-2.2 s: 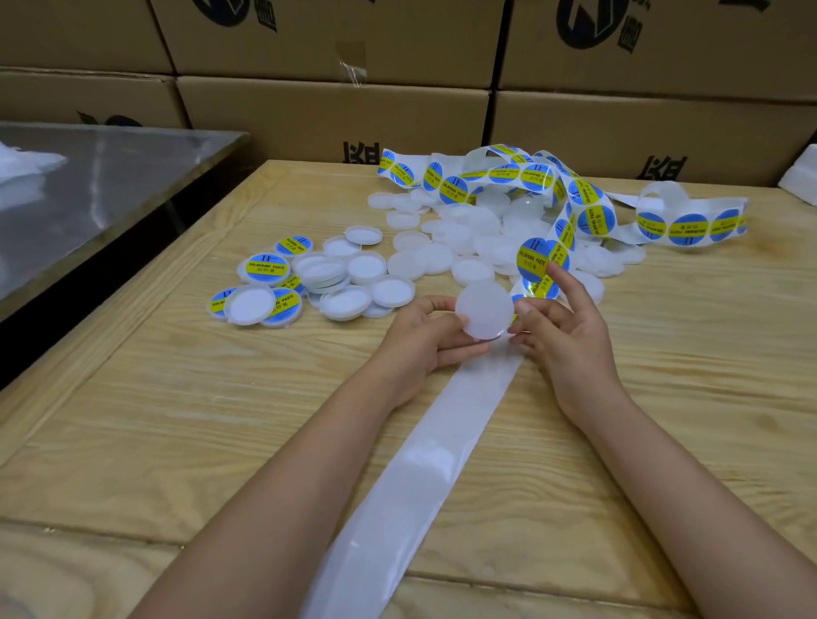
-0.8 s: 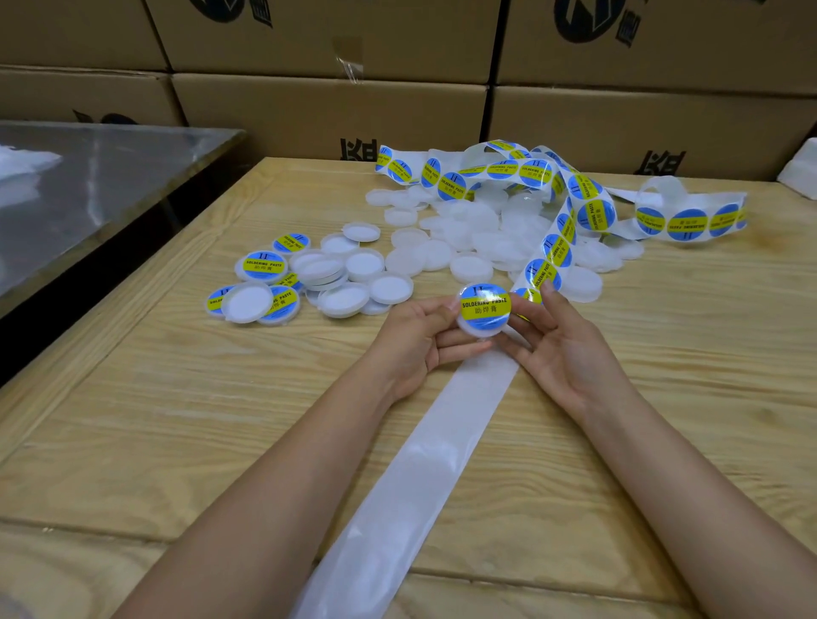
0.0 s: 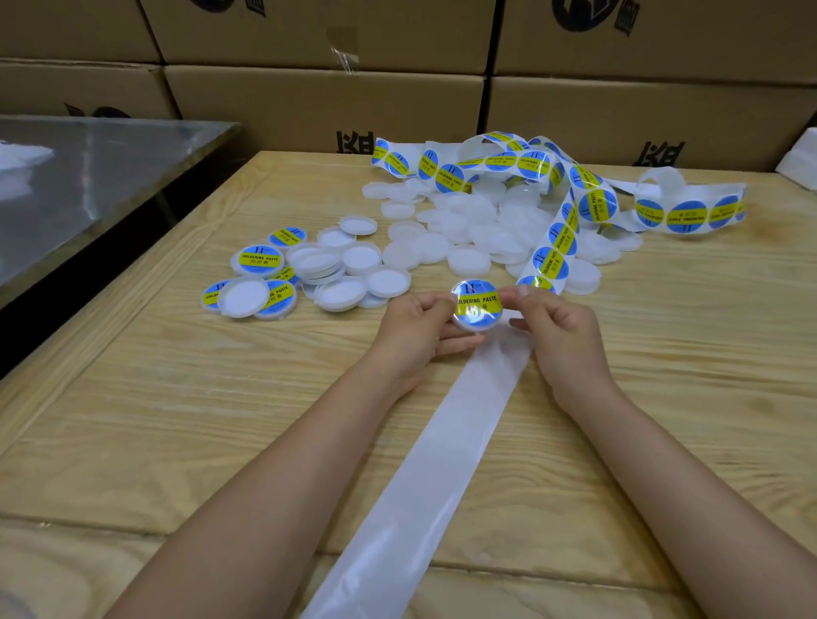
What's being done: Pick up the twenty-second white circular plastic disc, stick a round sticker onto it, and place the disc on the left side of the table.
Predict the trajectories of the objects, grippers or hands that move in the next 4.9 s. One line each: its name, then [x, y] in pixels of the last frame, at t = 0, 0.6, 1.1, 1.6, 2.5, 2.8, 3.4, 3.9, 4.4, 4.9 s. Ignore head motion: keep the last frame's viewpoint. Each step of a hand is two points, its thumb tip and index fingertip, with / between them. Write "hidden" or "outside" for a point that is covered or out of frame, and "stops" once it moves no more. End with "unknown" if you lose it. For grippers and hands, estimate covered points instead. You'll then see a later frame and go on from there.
white plastic disc: [476, 306] [484, 303] [488, 308] [487, 306] [502, 325] [500, 304] [485, 305] [483, 302] [414, 286] [353, 272]
long strip of round stickers: [502, 351] [502, 351] [502, 351] [502, 351] [502, 351] [502, 351] [502, 351] [502, 351] [504, 328] [505, 329]
round blue and yellow sticker: [476, 304] [484, 302] [488, 306] [488, 305] [503, 325] [501, 302] [486, 306] [484, 302] hidden hidden
round blue and yellow sticker: hidden hidden hidden hidden hidden hidden hidden hidden [529, 294] [514, 312]
left hand: [455, 299]/[473, 307] [464, 298]/[481, 305] [469, 299]/[487, 303] [468, 298]/[484, 302] [486, 315]/[508, 315] [477, 298]/[494, 306] [463, 290]/[488, 299] [467, 301]/[478, 284] [356, 294]/[368, 275] [455, 324]/[463, 295]
right hand: [518, 294]/[492, 299] [502, 305]/[507, 290] [512, 299]/[510, 297] [506, 307]/[507, 295] [522, 284]/[529, 320] [481, 290]/[512, 292] [512, 288]/[513, 300] [473, 309]/[510, 256] [507, 320]/[512, 326] [517, 325]/[509, 319]

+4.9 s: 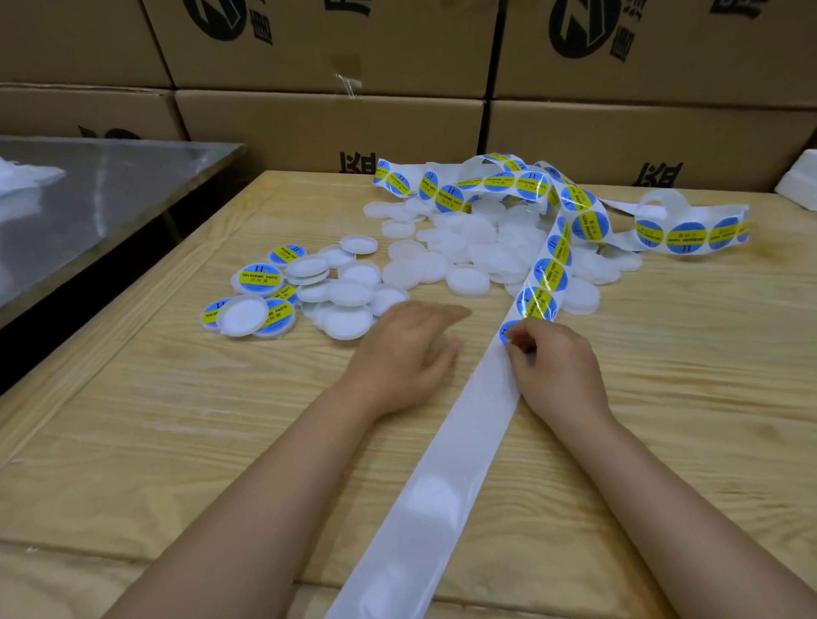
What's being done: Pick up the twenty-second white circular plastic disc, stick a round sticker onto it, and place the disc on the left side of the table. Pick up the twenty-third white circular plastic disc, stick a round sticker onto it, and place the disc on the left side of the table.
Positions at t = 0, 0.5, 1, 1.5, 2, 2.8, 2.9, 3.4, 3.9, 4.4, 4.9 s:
white plastic disc: [467, 279] [467, 279] [467, 279] [467, 279] [467, 279] [484, 304] [488, 317] [484, 319] [484, 312] [485, 333] [465, 315]
long strip of round stickers: [500, 351] [508, 362] [510, 370] [501, 369] [484, 383] stops
round blue and yellow sticker: [512, 332] [513, 341] [519, 338] [514, 347] [534, 364] [556, 244] [541, 247] [538, 246] [536, 245] [533, 245] [490, 297]
left hand: [452, 344]/[460, 315] [498, 399]/[486, 385] [495, 391]/[481, 390] [490, 379]/[480, 377] [473, 326]/[488, 318] [459, 294]/[465, 293] [463, 302]/[469, 302] [459, 305]/[465, 308] [469, 331]/[468, 307] [461, 314]/[485, 319] [441, 313]/[462, 310]
right hand: [515, 345]/[507, 339] [518, 343]/[524, 317] [518, 343]/[520, 320] [514, 333]/[522, 341] [528, 306]/[533, 345] [514, 311]/[546, 252] [508, 311]/[535, 258] [510, 315]/[539, 271] [508, 312]/[546, 266] [493, 326]/[525, 259] [565, 279]/[501, 296]

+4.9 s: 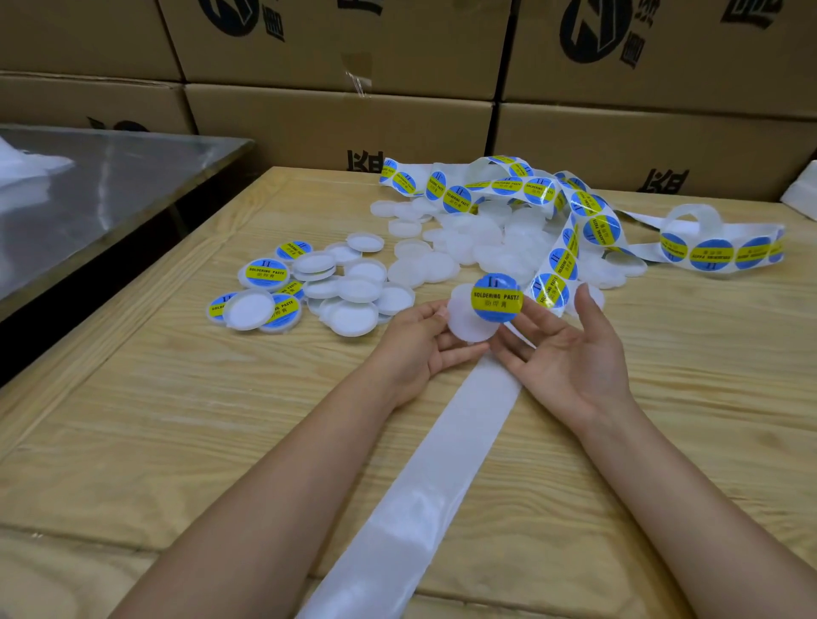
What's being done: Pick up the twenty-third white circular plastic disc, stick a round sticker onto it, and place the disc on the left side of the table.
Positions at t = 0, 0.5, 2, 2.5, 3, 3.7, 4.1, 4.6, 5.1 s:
white plastic disc: [471, 315] [475, 315] [473, 313] [495, 327] [504, 323] [488, 326] [481, 325] [487, 335] [473, 329]
round blue and yellow sticker: [497, 297] [477, 316] [473, 312] [495, 327] [507, 321] [488, 325] [483, 324] [487, 335] [474, 329]
left hand: [447, 313]/[468, 310] [452, 317]/[472, 308] [459, 310]/[472, 306] [481, 322]/[492, 315] [491, 321]/[500, 308] [469, 315]/[491, 314] [483, 318]/[482, 307] [482, 318]/[492, 320] [481, 320]/[478, 307]
right hand: [572, 282]/[508, 298] [550, 288]/[485, 311] [507, 311]/[486, 303] [519, 306]/[516, 295] [485, 317]/[512, 310] [508, 313]/[504, 305] [477, 335]/[489, 303] [501, 316]/[497, 314] [518, 307]/[503, 298]

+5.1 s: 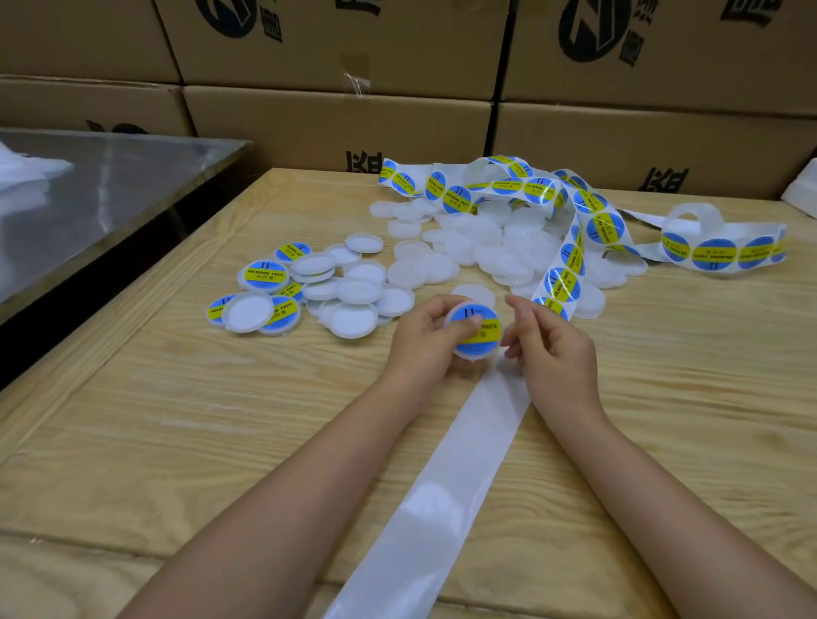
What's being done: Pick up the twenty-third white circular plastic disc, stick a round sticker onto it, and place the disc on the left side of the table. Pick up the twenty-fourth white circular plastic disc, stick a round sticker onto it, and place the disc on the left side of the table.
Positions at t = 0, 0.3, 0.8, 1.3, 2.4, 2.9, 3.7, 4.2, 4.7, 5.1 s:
white plastic disc: [472, 331] [339, 252] [320, 273] [303, 291] stops
white plastic disc: [474, 294] [474, 294] [474, 294] [474, 294] [474, 294] [473, 295] [461, 323] [484, 324] [493, 325] [477, 312]
long strip of round stickers: [506, 379] [530, 346] [515, 352] [519, 366] [509, 373] [503, 375] [492, 374] stops
round blue and yellow sticker: hidden [542, 314] [533, 321] [517, 338] [514, 352] [510, 359] [521, 260] [514, 271] [507, 283] [502, 292]
left hand: [481, 321]/[478, 308] [348, 247]/[354, 238] [324, 273]/[311, 274] [501, 372]/[502, 358] [498, 365]/[505, 315] [483, 318]/[486, 289] [463, 298]/[460, 281] [458, 324]/[470, 288] [469, 313]/[488, 323] [458, 305]/[478, 303]
right hand: [518, 307]/[503, 299] [551, 313]/[543, 296] [522, 338]/[512, 345] [525, 343]/[524, 358] [525, 341]/[527, 334] [516, 331]/[535, 352] [516, 322]/[520, 278] [498, 324]/[530, 268] [517, 307]/[542, 259] [571, 283]/[515, 293]

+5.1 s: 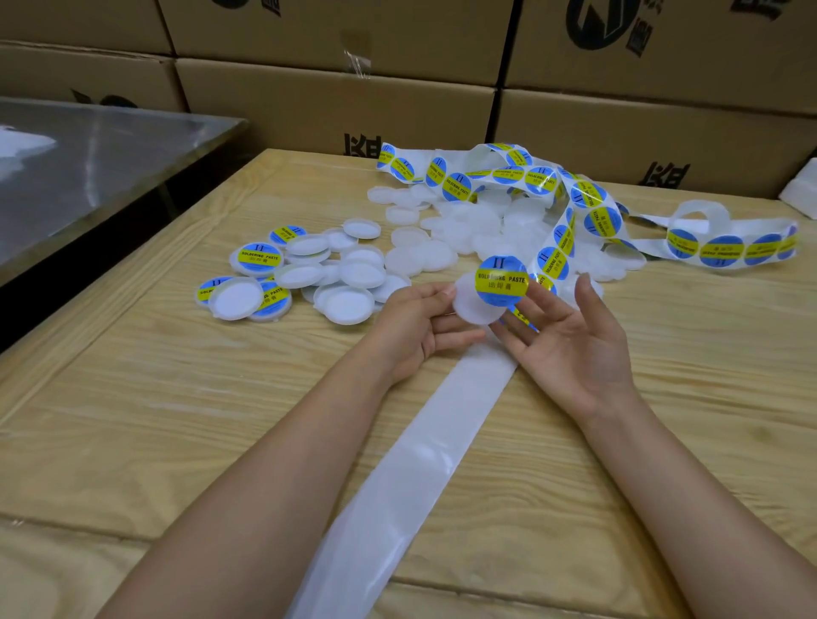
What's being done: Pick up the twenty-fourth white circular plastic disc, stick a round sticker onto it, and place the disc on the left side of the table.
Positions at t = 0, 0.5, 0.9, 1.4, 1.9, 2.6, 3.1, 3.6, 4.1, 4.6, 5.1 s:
white plastic disc: [476, 300] [482, 301] [481, 301] [482, 302] [492, 303] [508, 316] [495, 319] [492, 322] [485, 324] [493, 328] [480, 311]
round blue and yellow sticker: [502, 281] [484, 298] [482, 299] [482, 301] [492, 302] [507, 316] [495, 317] [495, 320] [485, 324] [493, 328] [480, 311]
left hand: [456, 293]/[476, 292] [458, 289]/[480, 293] [459, 287]/[478, 294] [460, 289]/[470, 293] [469, 293]/[480, 299] [484, 303]/[495, 309] [502, 312]/[494, 308] [487, 297]/[496, 316] [497, 303]/[495, 314] [477, 293]/[503, 315] [474, 288]/[488, 288]
right hand: [573, 273]/[515, 282] [562, 275]/[497, 295] [554, 281]/[493, 297] [529, 293]/[502, 298] [489, 313]/[515, 288] [517, 294]/[518, 304] [523, 297]/[515, 313] [518, 297]/[509, 317] [508, 302]/[501, 318] [522, 300]/[504, 312] [493, 307]/[484, 307]

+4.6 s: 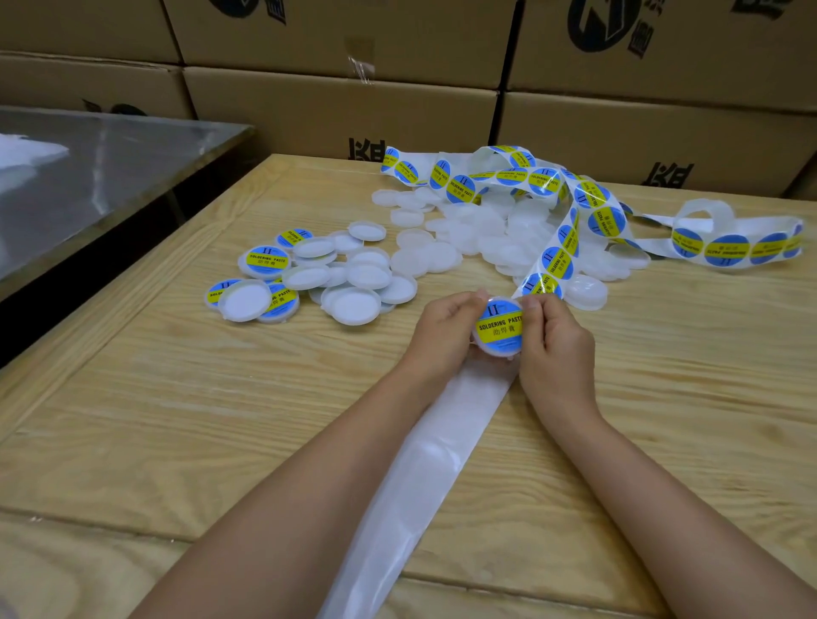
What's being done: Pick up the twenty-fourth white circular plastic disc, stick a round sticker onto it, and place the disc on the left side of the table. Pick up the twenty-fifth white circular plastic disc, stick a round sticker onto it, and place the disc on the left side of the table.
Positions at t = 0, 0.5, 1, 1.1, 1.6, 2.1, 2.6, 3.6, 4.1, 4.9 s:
white plastic disc: [499, 327] [486, 310] [492, 299] [465, 275] [386, 268] [312, 261] stops
white plastic disc: [440, 257] [440, 257] [440, 257] [440, 257] [440, 257] [440, 257] [448, 257] hidden hidden [474, 307]
white plastic disc: [410, 262] [410, 262] [410, 262] [410, 262] [410, 262] [415, 262] [419, 262] [442, 297] stops
long strip of round stickers: [486, 375] [486, 375] [486, 375] [499, 350] [494, 349] [489, 348] [485, 348] [511, 372] [512, 374] [518, 371]
round blue and yellow sticker: [499, 327] [486, 310] [492, 299] [465, 275] hidden hidden hidden hidden hidden hidden
round blue and yellow sticker: hidden hidden hidden [515, 315] [515, 312] [513, 316] [512, 315] [513, 344] [519, 341] [522, 333]
left hand: [483, 293]/[508, 315] [480, 288]/[493, 288] [472, 304]/[487, 285] [447, 286]/[455, 270] [316, 279]/[319, 272] [427, 286]/[409, 256] [472, 288]/[461, 279] [502, 346]/[512, 308] [496, 341]/[516, 304] [504, 356]/[505, 280]
right hand: [528, 299]/[509, 312] [499, 307]/[490, 306] [525, 304]/[506, 310] [528, 306]/[509, 299] [505, 332]/[501, 328] [496, 334]/[501, 340] [496, 334]/[502, 340] [515, 334]/[523, 325] [519, 333]/[521, 318] [532, 318]/[535, 320]

